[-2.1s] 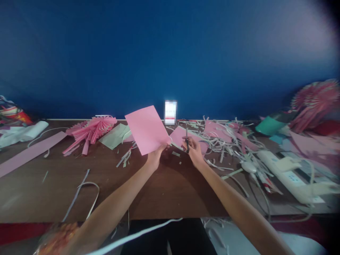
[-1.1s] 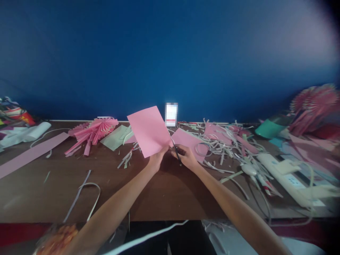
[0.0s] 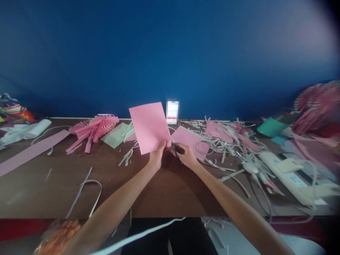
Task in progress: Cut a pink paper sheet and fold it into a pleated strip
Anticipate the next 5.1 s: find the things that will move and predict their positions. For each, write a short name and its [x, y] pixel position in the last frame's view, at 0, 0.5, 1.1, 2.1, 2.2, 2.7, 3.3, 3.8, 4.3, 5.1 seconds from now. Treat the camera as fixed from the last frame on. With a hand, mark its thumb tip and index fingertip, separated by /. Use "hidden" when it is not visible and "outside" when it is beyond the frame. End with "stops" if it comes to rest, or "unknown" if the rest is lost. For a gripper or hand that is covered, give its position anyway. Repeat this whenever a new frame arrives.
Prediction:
pink paper sheet: [150, 129] [149, 130] [149, 133] [150, 135] [152, 134] [150, 128] [161, 132] [170, 138] [173, 140] [175, 131]
black-handled scissors: [175, 146] [174, 146] [174, 148] [175, 147] [175, 147] [176, 147] [183, 141] [189, 139] [184, 142] [183, 145]
right hand: [173, 151]/[171, 147] [172, 152]/[171, 146] [172, 152]/[170, 151] [175, 153]/[172, 152] [175, 153]/[172, 150] [175, 153]/[174, 152] [183, 147]/[182, 146] [185, 144]/[185, 139] [181, 148]/[180, 142] [181, 149]/[180, 143]

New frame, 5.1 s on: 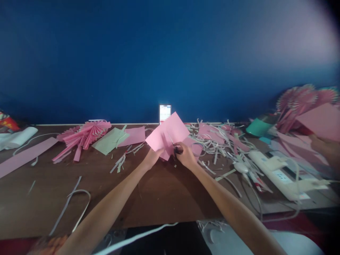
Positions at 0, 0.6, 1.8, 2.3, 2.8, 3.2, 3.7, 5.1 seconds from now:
pink paper sheet: [167, 135] [156, 131] [146, 132] [145, 133] [145, 132] [146, 132] [147, 132] hidden
black-handled scissors: [176, 148] [184, 139] [167, 148] stops
left hand: [167, 148]/[167, 148] [160, 144]/[159, 141] [158, 143]/[159, 144] [159, 142]/[160, 145] [159, 142]/[160, 143] [160, 142]/[161, 143] [161, 143]/[162, 145] unknown
right hand: [175, 152]/[174, 146] [184, 145]/[185, 139] [167, 153]/[167, 152] stops

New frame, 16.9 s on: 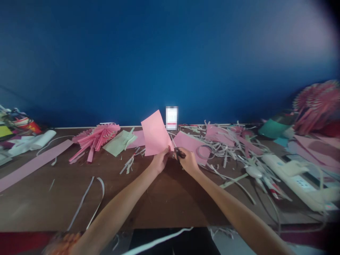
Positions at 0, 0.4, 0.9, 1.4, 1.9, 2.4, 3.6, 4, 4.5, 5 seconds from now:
pink paper sheet: [156, 134] [157, 134] [157, 134] [166, 147] stops
black-handled scissors: [177, 150] [178, 151] [181, 149] [180, 148] [178, 151] [179, 153] [175, 154] [174, 153] [185, 146] [189, 147]
left hand: [169, 147]/[169, 149] [171, 148]/[172, 150] [170, 148]/[169, 148] [172, 158]/[172, 162] [172, 152]/[170, 147] [172, 146]/[171, 148] [163, 146]/[163, 153] [160, 145]/[162, 151] [149, 143]/[150, 142] [142, 145]/[143, 142]
right hand: [176, 155]/[175, 153] [177, 155]/[174, 152] [179, 152]/[177, 149] [184, 153]/[181, 150] [183, 156]/[178, 149] [182, 157]/[177, 148] [180, 158]/[174, 149] [179, 156]/[174, 147] [189, 151]/[188, 142] [193, 150]/[193, 140]

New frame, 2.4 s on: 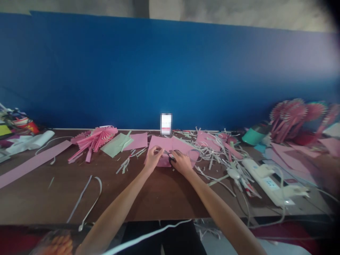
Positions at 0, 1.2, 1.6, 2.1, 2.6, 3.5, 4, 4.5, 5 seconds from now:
pink paper sheet: [160, 149] [160, 149] [160, 149] [160, 149] [160, 149] [157, 145] [158, 147] [167, 156] [165, 157]
black-handled scissors: [171, 156] [168, 157] [167, 156] [176, 149] [180, 150] [183, 148] [181, 148] [186, 148] [190, 148]
left hand: [164, 150]/[164, 151] [157, 149]/[156, 156] [154, 148]/[155, 154] [145, 146]/[145, 145] [138, 148]/[139, 145] [169, 162]/[168, 159] [146, 146]/[149, 147] [147, 146]/[149, 149] [146, 148]/[146, 145]
right hand: [173, 159]/[170, 152] [171, 160]/[167, 152] [171, 158]/[167, 150] [180, 154]/[179, 146] [183, 154]/[184, 145] [184, 153]/[185, 149] [182, 152]/[182, 148] [182, 148]/[183, 144] [186, 147]/[188, 144]

